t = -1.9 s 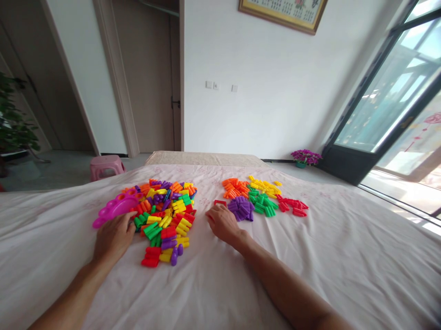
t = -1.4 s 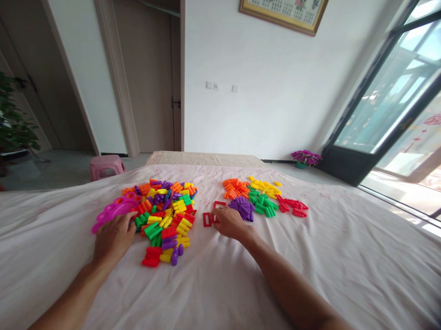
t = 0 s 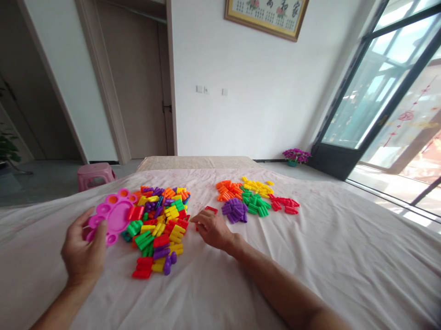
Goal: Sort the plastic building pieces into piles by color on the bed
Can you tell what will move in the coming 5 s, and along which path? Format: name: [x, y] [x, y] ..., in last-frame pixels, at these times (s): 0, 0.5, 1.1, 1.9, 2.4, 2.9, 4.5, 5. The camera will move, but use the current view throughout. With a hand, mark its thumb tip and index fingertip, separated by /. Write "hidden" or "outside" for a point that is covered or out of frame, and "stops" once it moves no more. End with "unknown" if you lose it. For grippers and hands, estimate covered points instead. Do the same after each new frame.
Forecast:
pink plastic plate piece: [114, 216] [160, 221] [173, 223] hidden hidden [246, 177] hidden hidden
yellow building piece: [177, 234] [177, 234] [177, 234] [177, 234] [177, 234] [177, 234] [188, 233] [228, 192]
left hand: [107, 221]/[92, 210] [146, 231]/[138, 213] [165, 238]/[164, 220] [138, 227]/[141, 219] [141, 229]/[146, 223] [142, 228]/[145, 220] unknown
right hand: [200, 226]/[190, 223] [177, 258]/[173, 225] [172, 253]/[172, 225] unknown

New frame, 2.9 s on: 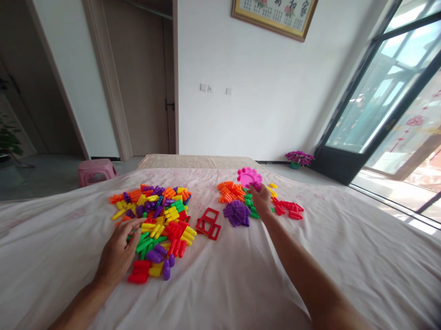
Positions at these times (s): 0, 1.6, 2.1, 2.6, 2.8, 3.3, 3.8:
pink plastic plate piece: [249, 179] hidden hidden [112, 229] [113, 229] [115, 225] [116, 225]
yellow building piece: [188, 235] [188, 236] [231, 194] [258, 193] hidden hidden hidden
right hand: [250, 184]/[251, 189] [190, 232]/[184, 224] [235, 195]/[233, 193] [257, 194]/[261, 192] [254, 195]/[256, 189] [201, 224]/[193, 218] [187, 231]/[185, 226]

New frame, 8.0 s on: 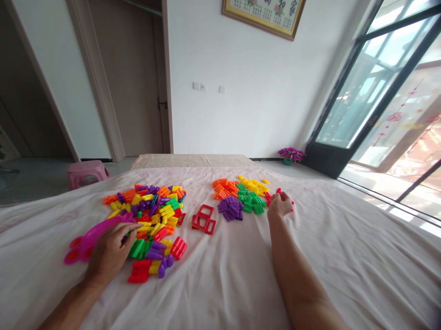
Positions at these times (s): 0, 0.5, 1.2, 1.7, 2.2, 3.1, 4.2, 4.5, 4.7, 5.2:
red three-tube building piece: [178, 247] [178, 247] [183, 234] [255, 186] hidden hidden hidden hidden hidden hidden
red building piece: [161, 234] [161, 234] [161, 234] [161, 234] [161, 234] [161, 234] [168, 246] [205, 198] [239, 187] hidden
left hand: [136, 232]/[139, 227] [137, 231]/[141, 228] [137, 231]/[142, 229] [136, 233]/[141, 229] [137, 233]/[141, 229] [143, 235]/[153, 233] stops

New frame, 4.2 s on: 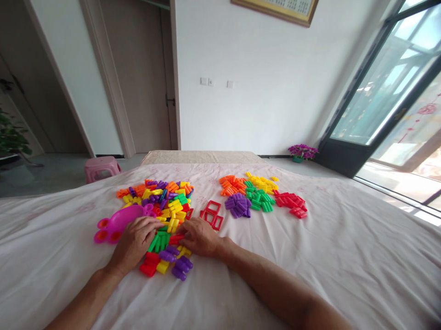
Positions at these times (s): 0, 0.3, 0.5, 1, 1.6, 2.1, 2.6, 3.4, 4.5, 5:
red building piece: [176, 239] [213, 194] [247, 184] hidden hidden hidden hidden hidden hidden hidden
yellow building piece: [186, 250] [186, 250] [186, 250] [186, 250] [186, 250] [202, 224] hidden hidden hidden hidden
yellow building piece: [173, 225] [173, 225] [173, 225] [173, 225] [173, 225] [173, 225] [173, 225] [173, 225] [240, 184] [268, 182]
left hand: [155, 230]/[164, 226] [155, 230]/[162, 226] [154, 230]/[161, 226] [154, 230]/[161, 226] [153, 229]/[162, 226] [154, 229]/[161, 225] [154, 230]/[160, 226] [153, 229]/[161, 225] [154, 230]/[160, 226] [157, 240]/[165, 228]
right hand: [180, 241]/[178, 234] [215, 198]/[212, 194] [248, 186]/[247, 184] [283, 195]/[283, 188] [191, 239]/[187, 234] [196, 229]/[197, 224] unknown

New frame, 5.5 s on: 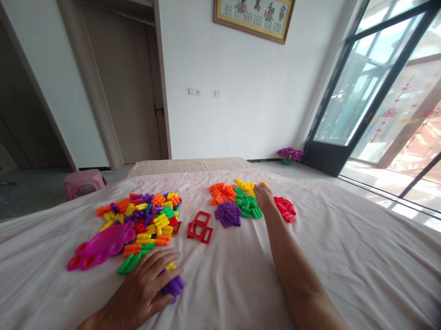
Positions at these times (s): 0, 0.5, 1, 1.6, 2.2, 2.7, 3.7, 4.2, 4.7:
pink plastic plate piece: [103, 245] [103, 245] [110, 242] [109, 246] [114, 247] [114, 248] stops
purple three-tube building piece: [174, 286] [179, 241] [177, 241] [187, 239] [225, 224] [223, 229] [224, 233] stops
yellow building piece: [170, 267] [164, 250] [164, 250] [164, 250] [164, 250] [164, 250] [191, 217] [246, 188] hidden
yellow building piece: [147, 273] [150, 257] [148, 259] stops
green building piece: [131, 263] [121, 269] [107, 277] stops
left hand: [170, 293]/[181, 270] [155, 233]/[158, 220] [98, 240]/[95, 236] [94, 245]/[96, 238] [96, 244]/[98, 240] [97, 244]/[100, 238] [100, 245]/[104, 238] unknown
right hand: [254, 185]/[260, 187] [210, 204]/[207, 199] [175, 248]/[173, 238] [188, 243]/[184, 234] [224, 209]/[223, 201] [221, 213]/[219, 208] [191, 222]/[190, 214] [242, 190]/[247, 184] [185, 233]/[174, 229]

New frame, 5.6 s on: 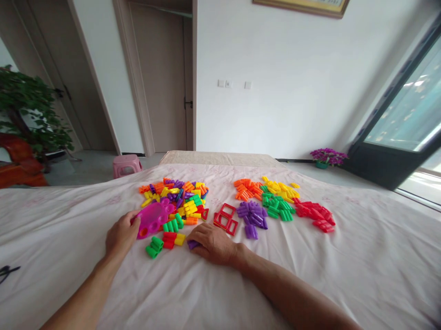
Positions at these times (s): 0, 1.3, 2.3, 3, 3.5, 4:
pink plastic plate piece: [154, 218] [149, 217] [150, 218] [149, 220] [144, 213] [148, 215]
yellow building piece: [180, 239] [180, 239] [202, 232] hidden hidden hidden
left hand: [138, 217]/[139, 214] [134, 215]/[134, 213] [136, 216]/[135, 214] [136, 216]/[135, 215] [129, 213]/[121, 206] [132, 214]/[128, 207]
right hand: [190, 250]/[186, 245] [191, 254]/[180, 239] [201, 236]/[198, 228] [267, 188]/[263, 181] [204, 226]/[194, 220] [196, 233]/[193, 224]

